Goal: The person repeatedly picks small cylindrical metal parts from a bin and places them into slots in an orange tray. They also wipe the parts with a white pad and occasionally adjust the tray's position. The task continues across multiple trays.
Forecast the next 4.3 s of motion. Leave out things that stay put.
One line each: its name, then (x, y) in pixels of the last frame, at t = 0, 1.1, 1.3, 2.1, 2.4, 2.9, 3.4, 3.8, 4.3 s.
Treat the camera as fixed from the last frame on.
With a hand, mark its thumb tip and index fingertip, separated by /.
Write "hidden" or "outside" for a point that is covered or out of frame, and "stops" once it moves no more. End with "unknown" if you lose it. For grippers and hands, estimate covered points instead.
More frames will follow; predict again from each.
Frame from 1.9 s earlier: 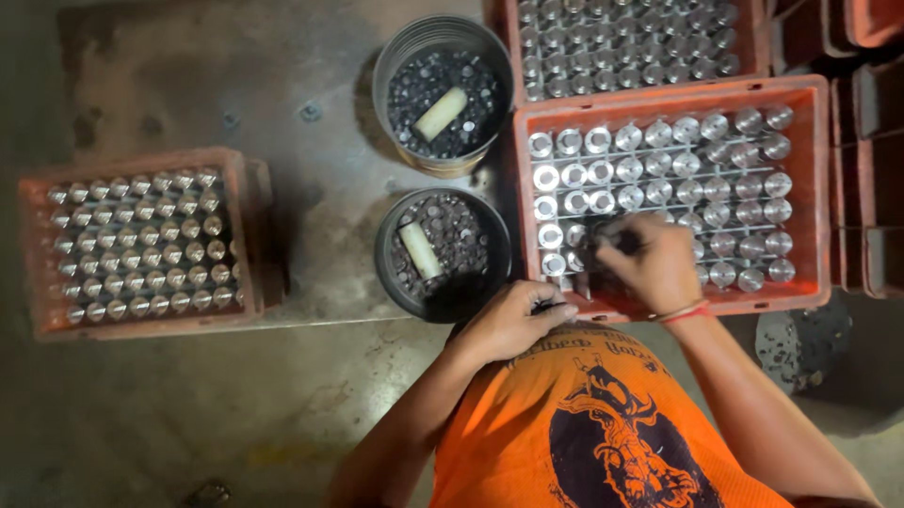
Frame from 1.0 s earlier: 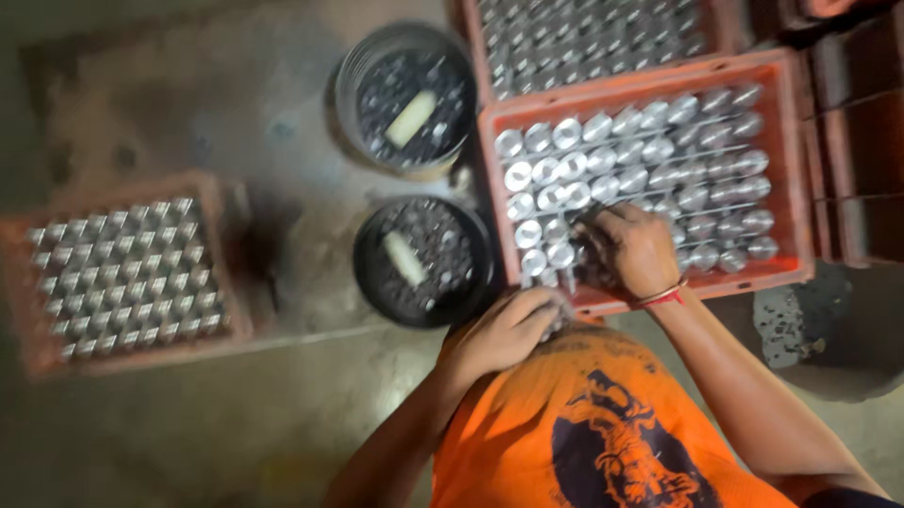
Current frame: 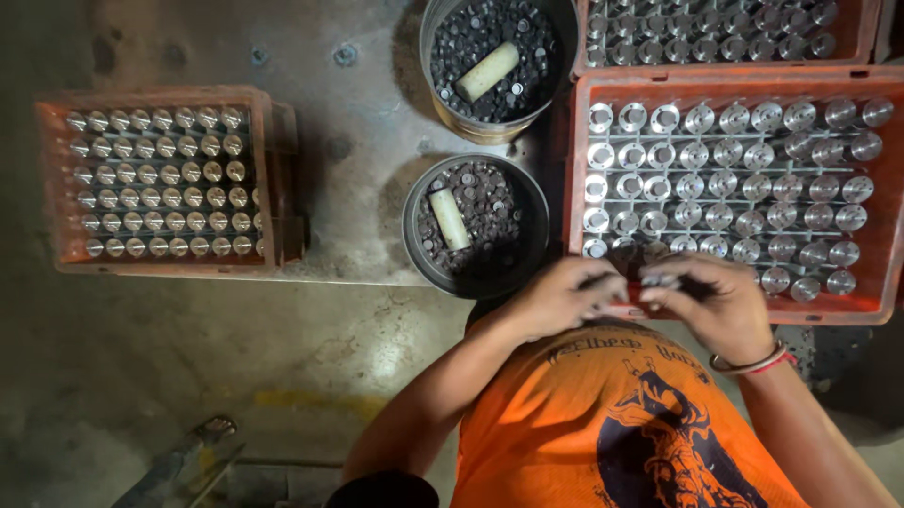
handful of small dark metal parts: hidden hidden hidden hidden hidden hidden (500, 169) (560, 310) (598, 290)
left hand: (615, 284)/(621, 295) (487, 203)/(488, 197) (492, 115)/(480, 92) (486, 219)/(488, 224) (485, 220)/(487, 224) (500, 200)/(500, 191) (499, 123)/(513, 139) (566, 302)/(579, 300) (610, 276)/(596, 271)
right hand: (650, 296)/(648, 273) (697, 234)/(706, 222) (699, 232)/(708, 220) (698, 234)/(707, 224) (697, 231)/(707, 224) (698, 232)/(710, 218) (714, 226)/(719, 214) (672, 235)/(671, 222) (616, 302)/(616, 283)

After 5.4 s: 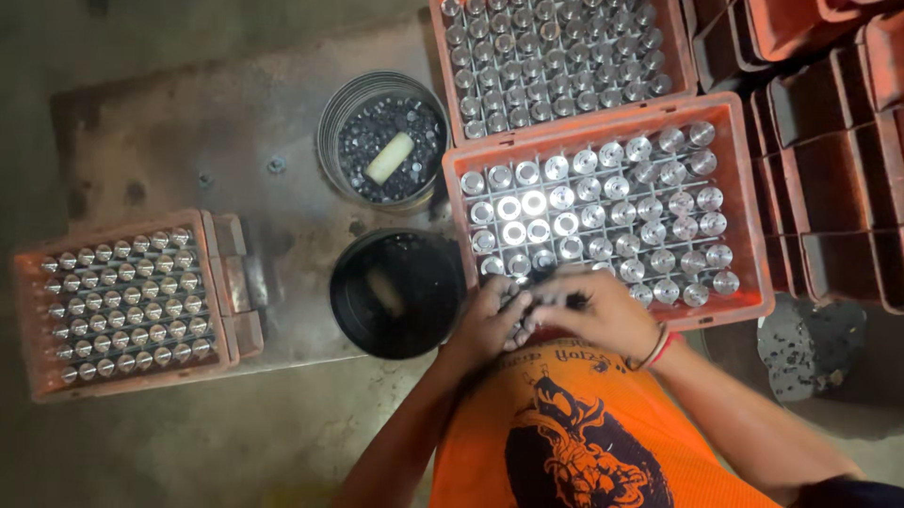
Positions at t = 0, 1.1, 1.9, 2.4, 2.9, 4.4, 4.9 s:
left hand: (528, 296)/(526, 298) (524, 297)/(533, 293) (500, 322)/(502, 317) (556, 296)/(563, 277) (485, 326)/(486, 296) unknown
right hand: (540, 316)/(534, 296) (560, 251)/(554, 225) (553, 193)/(558, 190) (514, 252)/(519, 230) (514, 341)/(512, 327) (599, 166)/(600, 142) (587, 228)/(587, 203)

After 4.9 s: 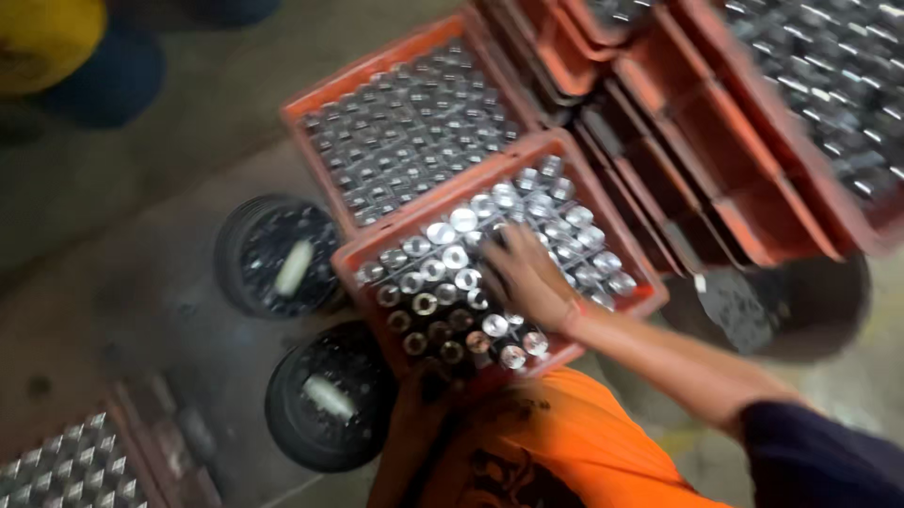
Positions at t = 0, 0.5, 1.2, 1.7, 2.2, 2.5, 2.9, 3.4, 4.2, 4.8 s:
handful of small dark metal parts: hidden (459, 395) (466, 392) (467, 389) (454, 401) (458, 414) (506, 414) (516, 415) (490, 389) (493, 379)
left hand: (455, 387)/(446, 381) (459, 396)/(461, 391) (466, 378)/(472, 373) (461, 383)/(464, 373) (455, 381)/(463, 387) (455, 386)/(450, 370) (505, 385)/(513, 388) (512, 404)/(519, 397) (489, 365)/(477, 359) (495, 373)/(503, 368)
right hand: (488, 277)/(480, 254) (477, 271)/(485, 265) (507, 268)/(494, 248) (462, 291)/(463, 284) (490, 247)/(462, 221) (468, 393)/(458, 373) (508, 364)/(503, 363) (468, 248)/(470, 244) (494, 319)/(483, 307) (485, 268)/(498, 261)

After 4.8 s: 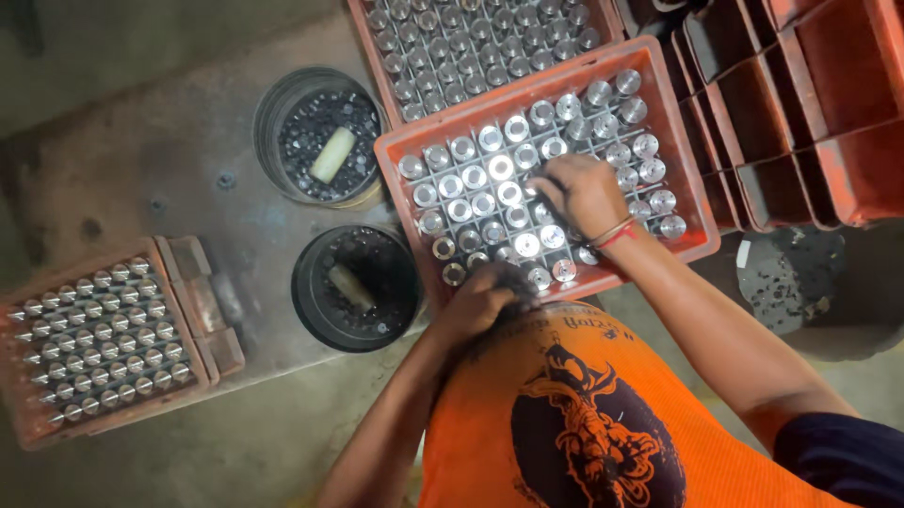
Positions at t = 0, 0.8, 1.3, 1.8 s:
left hand: (519, 292)/(527, 289) (498, 253)/(504, 232) (514, 294)/(518, 292) (496, 295)/(507, 288)
right hand: (533, 184)/(547, 180) (505, 297)/(506, 279) (569, 197)/(579, 193) (573, 229)/(560, 216)

